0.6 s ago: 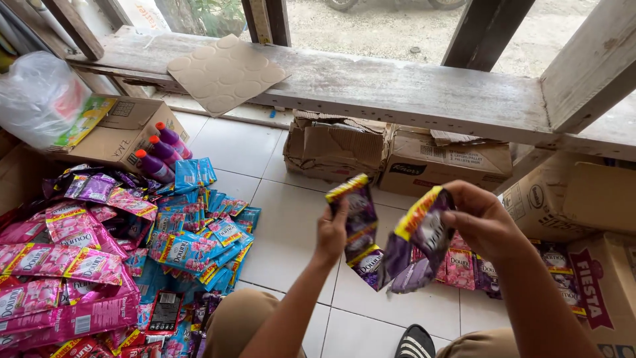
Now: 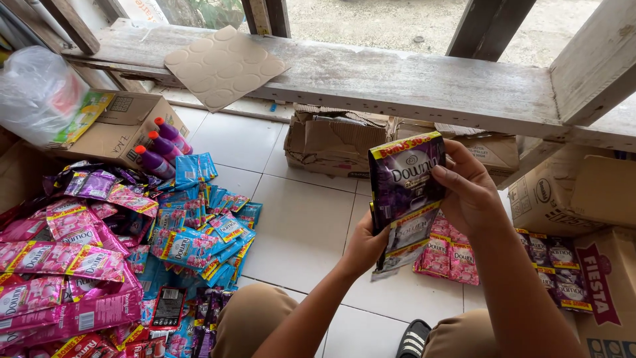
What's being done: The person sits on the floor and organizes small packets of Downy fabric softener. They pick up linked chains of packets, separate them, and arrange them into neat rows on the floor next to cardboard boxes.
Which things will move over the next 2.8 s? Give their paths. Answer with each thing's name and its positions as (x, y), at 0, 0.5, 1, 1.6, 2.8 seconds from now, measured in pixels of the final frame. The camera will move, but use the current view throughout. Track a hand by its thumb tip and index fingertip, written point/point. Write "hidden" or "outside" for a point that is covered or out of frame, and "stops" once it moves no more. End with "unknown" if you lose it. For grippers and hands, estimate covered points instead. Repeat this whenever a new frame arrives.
strip of purple Downy sachets: (407, 199) (372, 212) (351, 201) (357, 213) (326, 225)
left hand: (394, 224)/(396, 215) (310, 193)/(363, 182) (348, 191)/(351, 184) (372, 209)/(371, 204) (254, 175)/(254, 170)
right hand: (443, 168)/(439, 140) (395, 206)/(390, 191) (373, 226)/(367, 212) (375, 220)/(382, 204) (421, 280)/(401, 266)

